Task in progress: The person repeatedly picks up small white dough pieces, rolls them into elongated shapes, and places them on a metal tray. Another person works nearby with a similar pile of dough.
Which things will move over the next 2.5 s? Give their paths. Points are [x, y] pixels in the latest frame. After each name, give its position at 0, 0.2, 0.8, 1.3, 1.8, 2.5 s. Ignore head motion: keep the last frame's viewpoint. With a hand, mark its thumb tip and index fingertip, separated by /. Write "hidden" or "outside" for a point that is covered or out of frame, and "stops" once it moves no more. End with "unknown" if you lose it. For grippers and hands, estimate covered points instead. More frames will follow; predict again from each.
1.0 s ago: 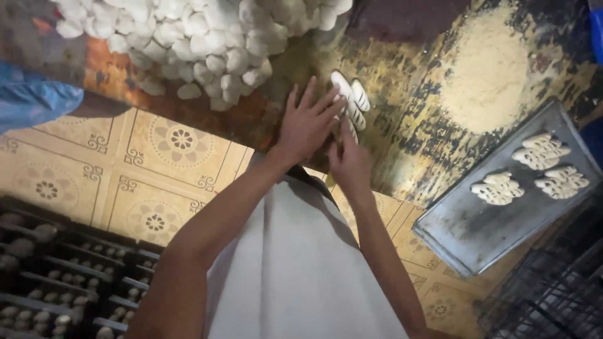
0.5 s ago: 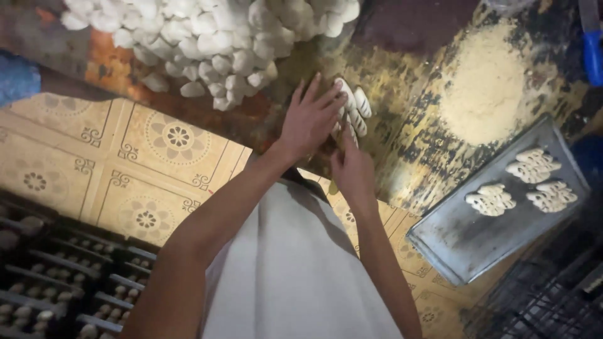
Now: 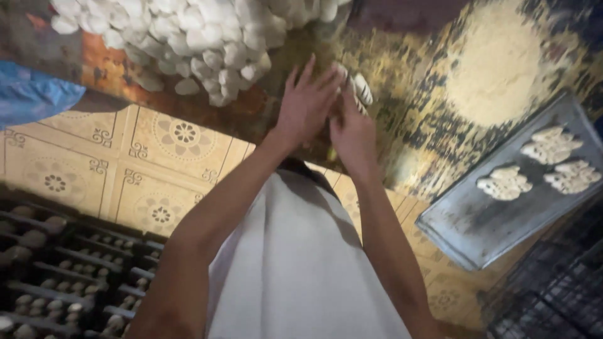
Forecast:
scored white dough cluster: [354, 91] [354, 91] [354, 91] [355, 121] [403, 112] [487, 73]
yellow-green utility knife: [334, 132] [330, 151] [412, 146] stops
left hand: [335, 102]/[344, 81] [335, 104]/[341, 84] [329, 107]/[345, 79] [359, 106]/[365, 104] [418, 91]/[411, 93] [488, 82]/[515, 71]
right hand: [326, 124]/[337, 90] [325, 143]/[336, 111] [391, 144]/[423, 125] [346, 139]/[349, 123] [405, 164]/[441, 162] [418, 188]/[424, 178]

